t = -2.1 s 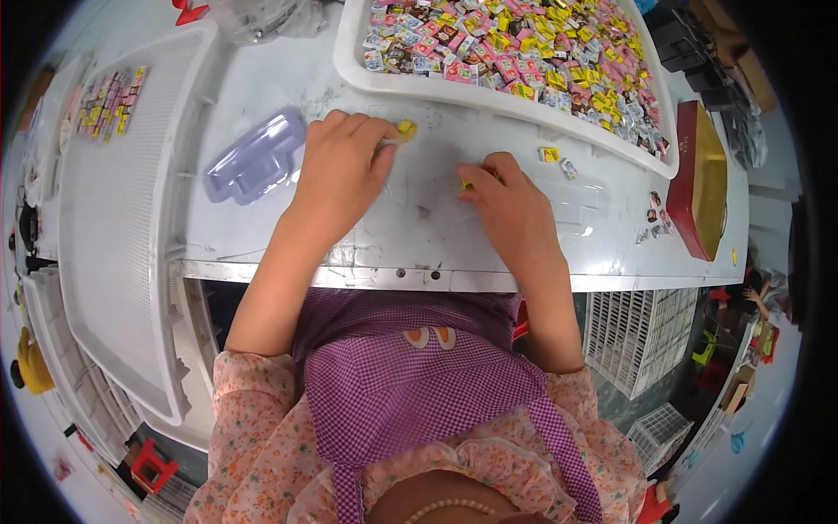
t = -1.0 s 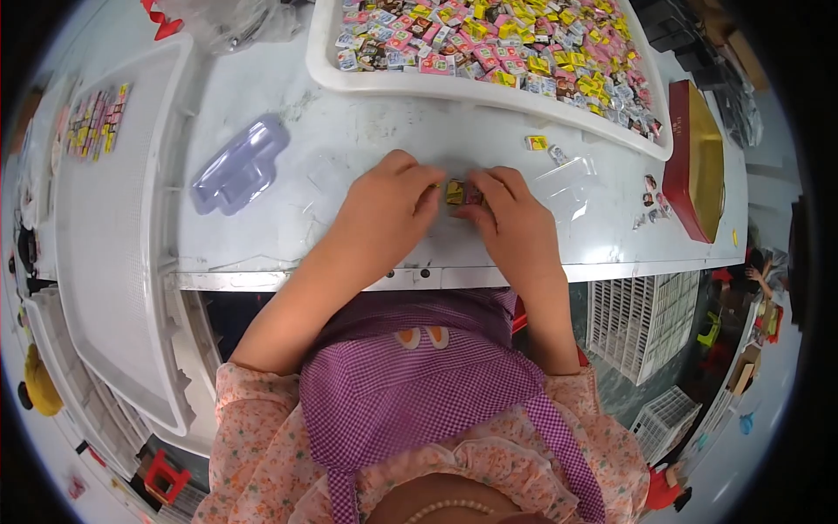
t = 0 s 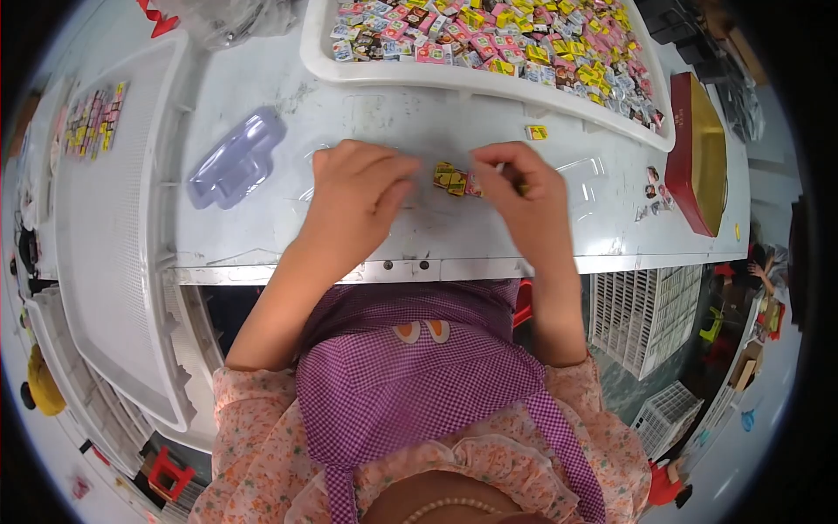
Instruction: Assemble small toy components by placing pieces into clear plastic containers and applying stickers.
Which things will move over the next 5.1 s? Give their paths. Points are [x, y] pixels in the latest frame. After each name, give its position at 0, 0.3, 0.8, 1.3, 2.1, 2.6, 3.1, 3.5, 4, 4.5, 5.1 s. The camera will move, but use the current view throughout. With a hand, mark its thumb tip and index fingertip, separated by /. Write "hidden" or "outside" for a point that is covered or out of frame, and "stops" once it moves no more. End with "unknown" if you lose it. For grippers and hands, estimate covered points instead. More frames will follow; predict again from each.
white and blue mini carton: [525, 144] [498, 152] [438, 173] stops
brown mini carton: hidden hidden hidden hidden hidden [508, 140] [414, 162] [410, 169] [415, 168] stops
black mini carton: hidden hidden hidden [371, 41] [391, 67] [424, 163] [407, 163] stops
white and blue mini carton: hidden hidden hidden hidden hidden hidden hidden hidden hidden [526, 67] [560, 109]
left hand: [402, 193]/[414, 174] [397, 194]/[407, 169] [406, 197]/[419, 182] [371, 45]/[375, 26] [383, 79]/[390, 62] [410, 163]/[418, 155] [394, 154]/[402, 147] [393, 183]/[404, 150] [405, 208]/[402, 147] [451, 56]/[450, 47] [378, 27]/[391, 24]
right hand: [481, 169]/[477, 157] [430, 161]/[432, 154] [465, 149]/[469, 140] [561, 88]/[565, 77] [561, 90]/[563, 80] [525, 143]/[511, 124] [445, 171]/[424, 162] [437, 179]/[418, 161] [433, 191]/[422, 165] [537, 71]/[542, 57] [564, 104]/[567, 102]

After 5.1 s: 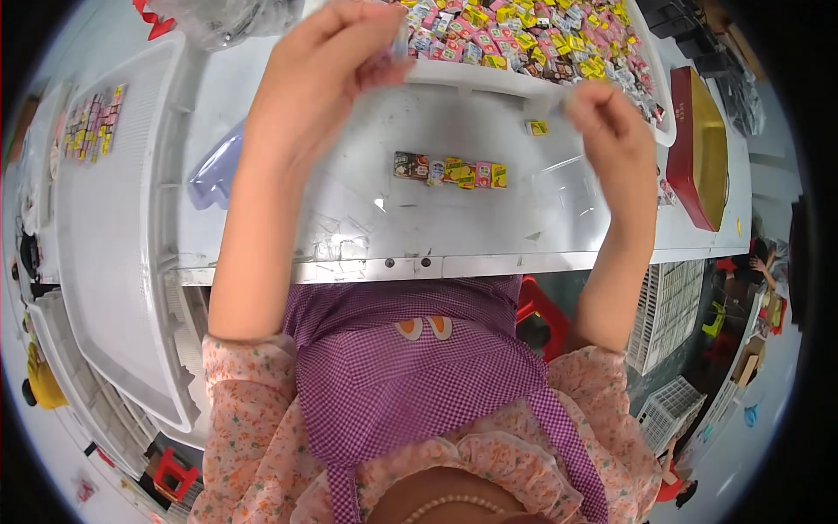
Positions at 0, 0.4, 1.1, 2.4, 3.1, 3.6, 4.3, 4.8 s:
white and blue mini carton: [560, 105] [489, 206] hidden [459, 204] [462, 201] stops
white and blue mini carton: [399, 42] [432, 164] hidden hidden [445, 198] stops
black mini carton: hidden hidden hidden hidden [524, 231] [491, 192] [381, 211] [429, 199]
yellow mini carton: hidden hidden hidden hidden [506, 193] [503, 203] [536, 216] hidden
left hand: [375, 25]/[388, 21] [408, 151]/[424, 133] [443, 221]/[447, 192] [406, 233]/[443, 210] [378, 165]/[408, 161] [461, 190]/[467, 169] [406, 203]/[414, 179] [425, 215]/[422, 189]
right hand: [565, 100]/[568, 98] [492, 205]/[498, 197] [475, 207]/[466, 186] [475, 219]/[467, 189] [522, 186]/[502, 173] [515, 165]/[504, 121] [511, 190]/[509, 168] [488, 196]/[492, 170]

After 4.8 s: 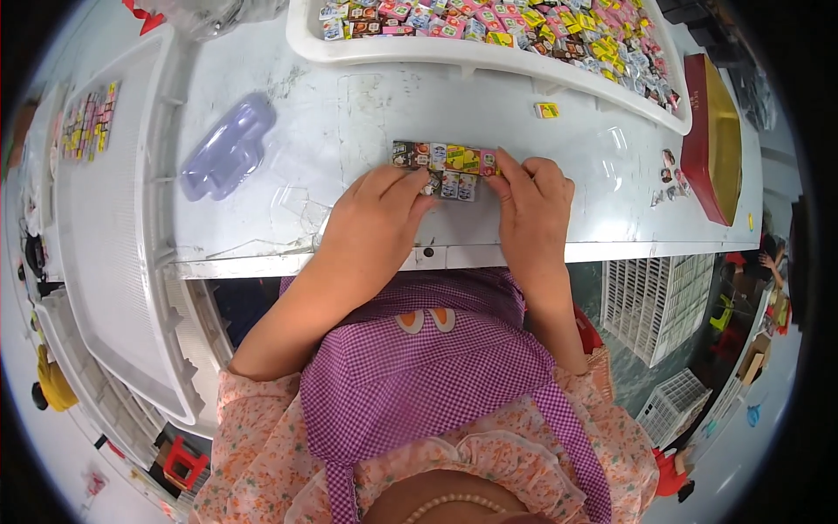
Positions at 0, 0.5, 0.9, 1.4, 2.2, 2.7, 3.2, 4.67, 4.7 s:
clear plastic blister lid: [605, 160] [605, 160] [605, 160] [605, 160] [605, 160] [605, 160] [605, 160] [456, 132] [456, 133]
white mini carton: hidden hidden hidden [433, 192] [403, 205] stops
black mini carton: [431, 185] [438, 185] hidden hidden [354, 159] [378, 209] [375, 189] [365, 113] [365, 113]
pink mini carton: hidden hidden hidden hidden [555, 23] [446, 183] hidden [438, 159] [438, 159]
yellow mini carton: hidden hidden hidden [619, 177] hidden hidden hidden [538, 201] [538, 201]
left hand: [427, 201]/[424, 175] [420, 212]/[426, 178] [419, 225]/[435, 190] [431, 211]/[429, 181] [372, 173]/[371, 151] [387, 220]/[390, 197] [374, 207]/[385, 173] [373, 151]/[379, 111] [372, 148]/[377, 110]
right hand: [494, 181]/[498, 154] [492, 182]/[496, 154] [504, 186]/[508, 157] [591, 139]/[600, 113] [556, 35]/[556, 24] [446, 198]/[444, 171] [451, 199]/[437, 164] [489, 144]/[481, 106] [488, 141]/[481, 111]

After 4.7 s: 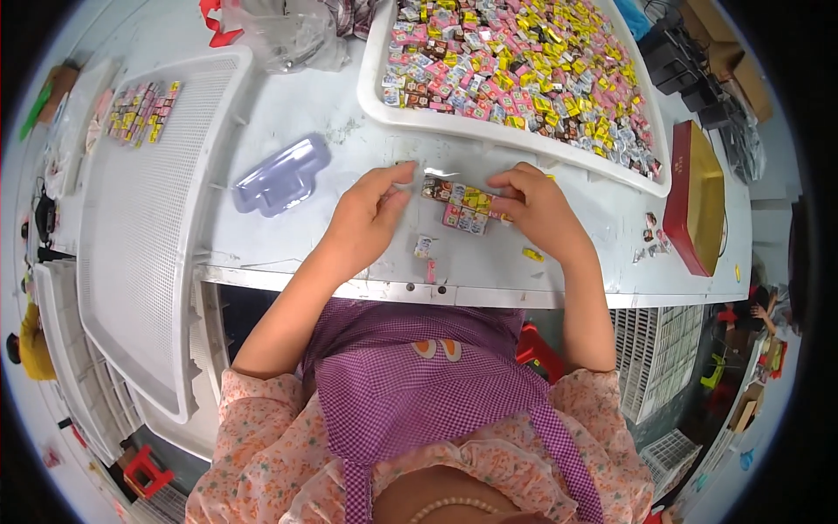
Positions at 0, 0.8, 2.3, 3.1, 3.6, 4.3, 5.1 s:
clear plastic blister tray: [469, 204] [422, 228] [166, 114] stops
clear plastic blister lid: [470, 194] [418, 226] [166, 113] stops
stack of bluish clear plastic trays: [280, 176] [280, 176] [280, 176] [313, 150] [293, 150] [281, 160] [281, 160]
yellow mini carton: [483, 202] [436, 239] hidden hidden hidden hidden hidden
yellow mini carton: [471, 198] [431, 225] hidden hidden hidden hidden hidden
white and blue mini carton: [457, 194] [416, 215] hidden hidden hidden hidden hidden
brown mini carton: [444, 190] [396, 205] hidden hidden hidden hidden hidden
black mini carton: [431, 187] [386, 194] hidden hidden hidden hidden hidden
white and blue mini carton: [478, 224] [429, 263] hidden hidden hidden hidden hidden
white and blue mini carton: [466, 220] [414, 253] hidden hidden hidden hidden hidden
pink mini carton: [453, 215] [396, 244] hidden hidden hidden hidden hidden
left hand: [402, 198]/[410, 167] [355, 198]/[371, 182] [148, 126]/[150, 137] [333, 167]/[330, 126] [316, 158]/[303, 116] [348, 198]/[340, 150] [454, 101]/[452, 66]
right hand: [495, 204]/[492, 177] [459, 227]/[462, 226] [495, 256]/[487, 251] [518, 118]/[527, 107] [507, 113]/[516, 112] [503, 92]/[529, 75] [553, 28]/[557, 29]

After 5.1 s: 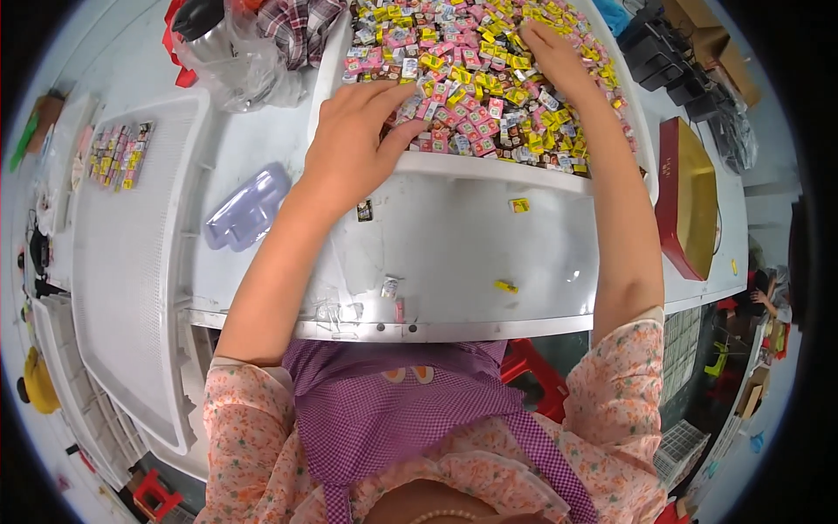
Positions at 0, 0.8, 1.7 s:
handful of mini cartons: [540, 39] [610, 65] [572, 246]
left hand: [417, 128]/[413, 91] [374, 320]/[386, 275] [398, 217]/[452, 199]
right hand: [520, 36]/[525, 37] [628, 57]/[612, 44] [603, 209]/[572, 204]

